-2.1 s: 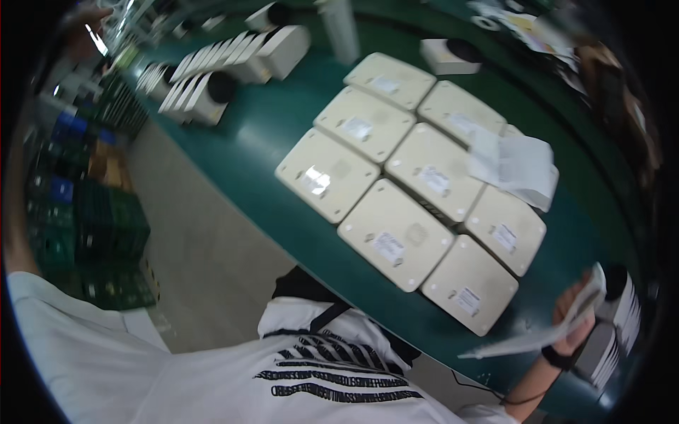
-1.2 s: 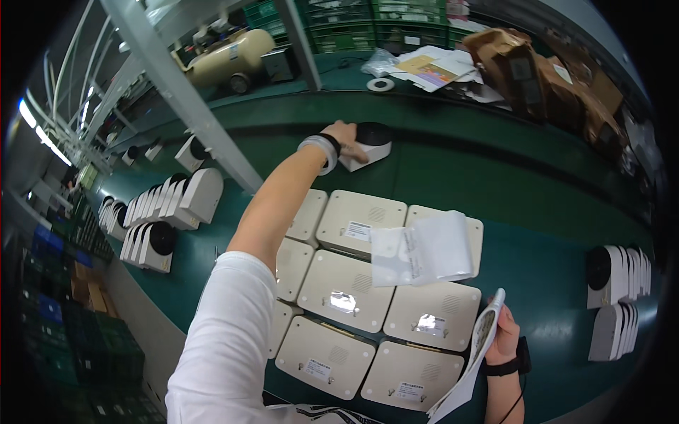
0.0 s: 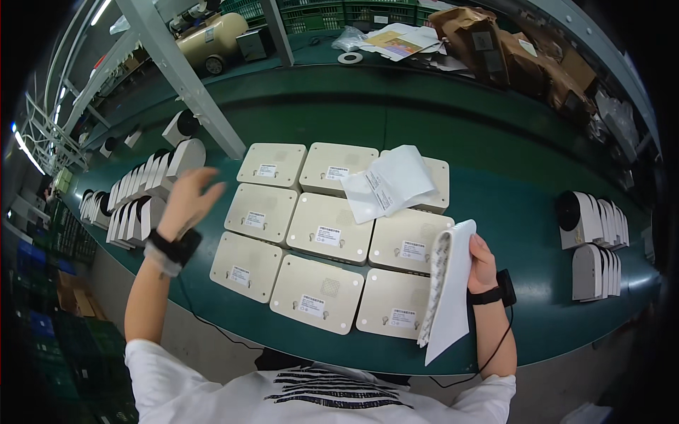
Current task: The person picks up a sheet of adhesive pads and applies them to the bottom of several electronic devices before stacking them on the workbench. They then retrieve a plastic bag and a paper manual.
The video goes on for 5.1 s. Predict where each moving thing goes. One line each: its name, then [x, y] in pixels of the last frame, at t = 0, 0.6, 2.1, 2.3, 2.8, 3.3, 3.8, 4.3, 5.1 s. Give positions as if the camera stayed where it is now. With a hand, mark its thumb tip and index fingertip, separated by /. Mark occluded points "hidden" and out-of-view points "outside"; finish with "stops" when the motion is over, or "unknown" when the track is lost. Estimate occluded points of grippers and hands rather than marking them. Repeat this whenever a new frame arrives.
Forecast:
white sheet of adhesive pads: [448, 288] [415, 281] stops
translucent plastic bag: [389, 183] [375, 170] [129, 1] hidden outside hidden hidden hidden hidden
white device with black disc: [180, 127] [180, 127] [180, 127] [180, 127] [180, 127] [180, 127] [202, 117] [217, 113] [171, 215]
left hand: [217, 188]/[212, 174] [384, 158]/[381, 142] [100, 116]/[112, 105] [111, 150]/[127, 145] [145, 223]/[159, 221] [163, 215]/[173, 213] [201, 125]/[194, 124] [213, 119]/[208, 118] [169, 229]/[155, 235]
right hand: [472, 234]/[457, 227] [444, 229]/[441, 223] unknown

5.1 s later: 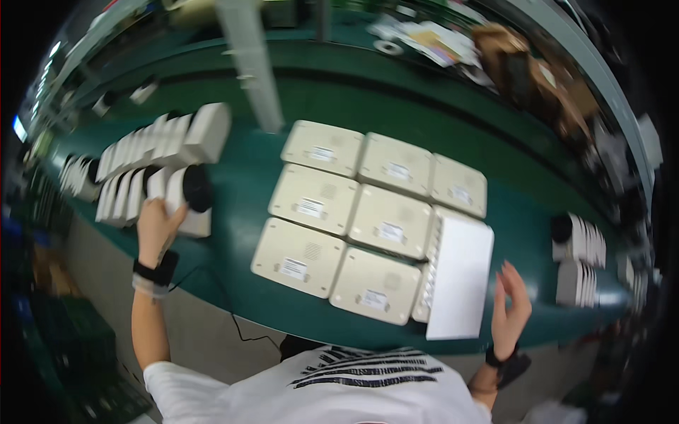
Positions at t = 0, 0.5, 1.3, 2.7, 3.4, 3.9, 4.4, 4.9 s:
white sheet of adhesive pads: [458, 276] [458, 276] [450, 335] [379, 331] [381, 336] [373, 330] [365, 324] [383, 328]
white device with black disc: [185, 190] [171, 193] stops
left hand: [183, 208]/[163, 214] [172, 186]/[149, 173] [417, 399]/[432, 387] [361, 315]/[362, 306] [363, 316]/[363, 305] unknown
right hand: [504, 285]/[505, 271] [494, 242]/[496, 230] [487, 381]/[501, 381] [450, 191]/[449, 191] [438, 189]/[440, 190] [438, 194]/[439, 195] [410, 314]/[407, 275] [398, 318]/[399, 306]

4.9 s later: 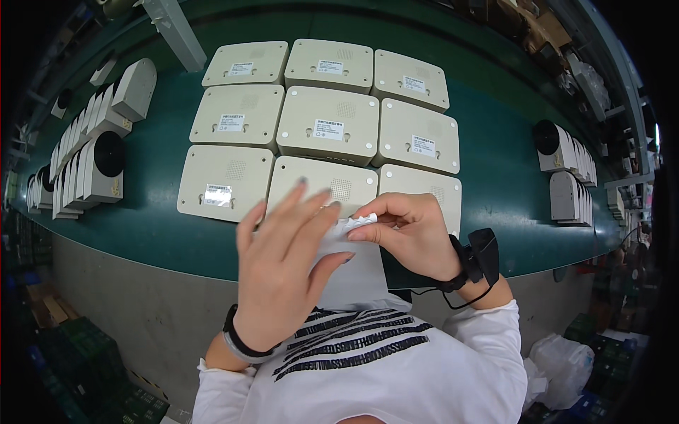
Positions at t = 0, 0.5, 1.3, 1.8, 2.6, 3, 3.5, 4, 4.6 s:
white sheet of adhesive pads: [350, 260] [359, 264] [350, 294] [326, 284] [314, 280] [304, 279] [296, 279] [295, 277] [303, 284]
left hand: [317, 243]/[313, 209] [350, 244]/[350, 228] [332, 295]/[326, 283] [314, 281]/[305, 271] [303, 270]/[292, 263] [291, 271]/[281, 268] [286, 275]/[276, 269] [285, 269]/[275, 264] [295, 270]/[283, 266]
right hand: [354, 235]/[353, 219] [375, 232]/[368, 217] [308, 170]/[312, 167] [296, 164]/[303, 159] [305, 255]/[302, 243] [290, 231]/[288, 227] [272, 206]/[273, 201] [269, 208]/[265, 191] [297, 259]/[298, 251]

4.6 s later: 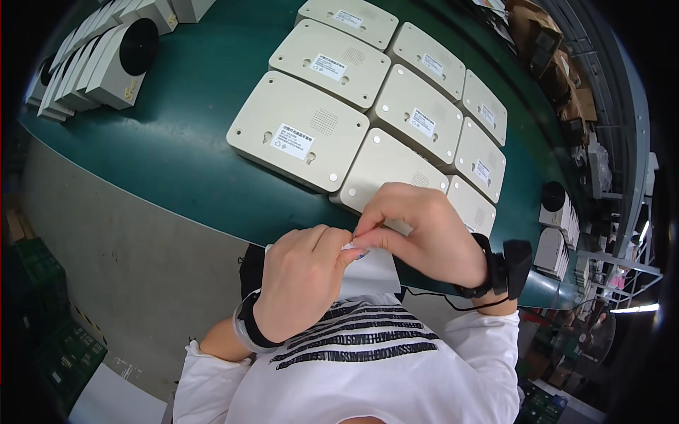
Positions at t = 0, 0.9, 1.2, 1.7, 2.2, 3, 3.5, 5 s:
white sheet of adhesive pads: [366, 270] [363, 262] [363, 261] [359, 262] [369, 275] [345, 261] [319, 250] [319, 273]
left hand: [355, 252]/[344, 245] [344, 246]/[330, 237] [339, 246]/[327, 238] [336, 247]/[324, 237] [348, 252]/[340, 240] [311, 245]/[289, 199] [290, 228]/[230, 160] [296, 238]/[269, 177]
right hand: [367, 242]/[372, 233] [363, 125]/[372, 121] [356, 123]/[377, 104] [340, 168]/[356, 134] [367, 252]/[368, 240] [282, 158]/[286, 150] [245, 133]/[254, 128] [307, 237]/[305, 228]

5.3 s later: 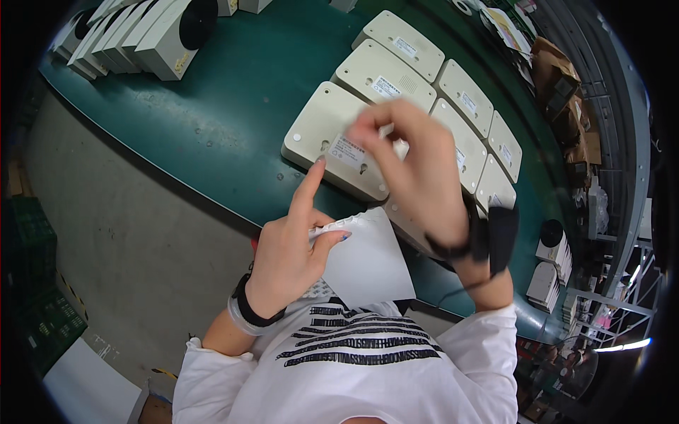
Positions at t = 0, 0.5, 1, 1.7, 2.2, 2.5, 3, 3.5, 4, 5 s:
white sheet of adhesive pads: [363, 258] [359, 250] [357, 251] [357, 276] [367, 275] [369, 257] [363, 253] [362, 252] [367, 253] [390, 261]
left hand: [338, 232]/[316, 161] [338, 226]/[319, 157] [339, 227]/[320, 158] [330, 243]/[314, 176] [332, 241]/[325, 196] [334, 231]/[326, 184] [336, 229]/[326, 179] [335, 227]/[325, 176] [337, 232]/[328, 183] [367, 230]/[357, 178]
right hand: [357, 144]/[357, 138] [335, 90]/[343, 91] [333, 97]/[341, 92] [343, 240]/[339, 222] [365, 235]/[368, 224] [379, 81]/[380, 82] [352, 73]/[356, 77] [351, 71]/[356, 76] [349, 86]/[356, 84] [416, 123]/[417, 123]

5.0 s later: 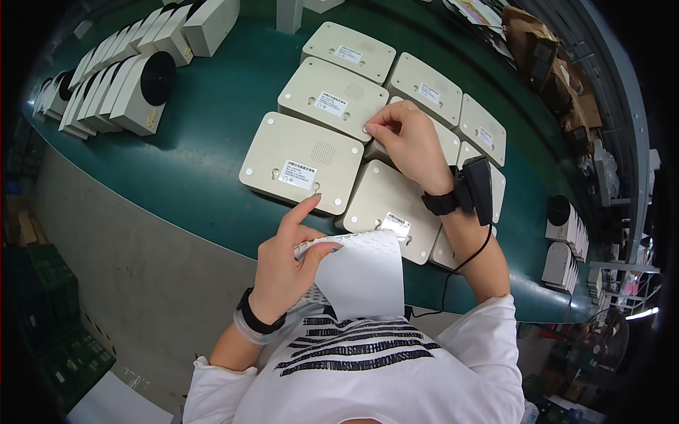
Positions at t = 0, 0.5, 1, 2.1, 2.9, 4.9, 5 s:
white sheet of adhesive pads: [359, 272] [357, 274] [365, 281] [363, 267] [361, 266] [333, 267] [333, 267]
left hand: [333, 245]/[313, 197] [338, 243]/[323, 196] [337, 258]/[326, 216] [333, 247]/[321, 205] [332, 245]/[318, 200] [310, 243]/[293, 204] [310, 243]/[293, 203]
right hand: [372, 128]/[375, 128] [376, 127]/[385, 112] [364, 252]/[356, 230] [384, 92]/[386, 95] [381, 98]/[381, 95] [319, 62]/[326, 61] [318, 59]/[325, 58]

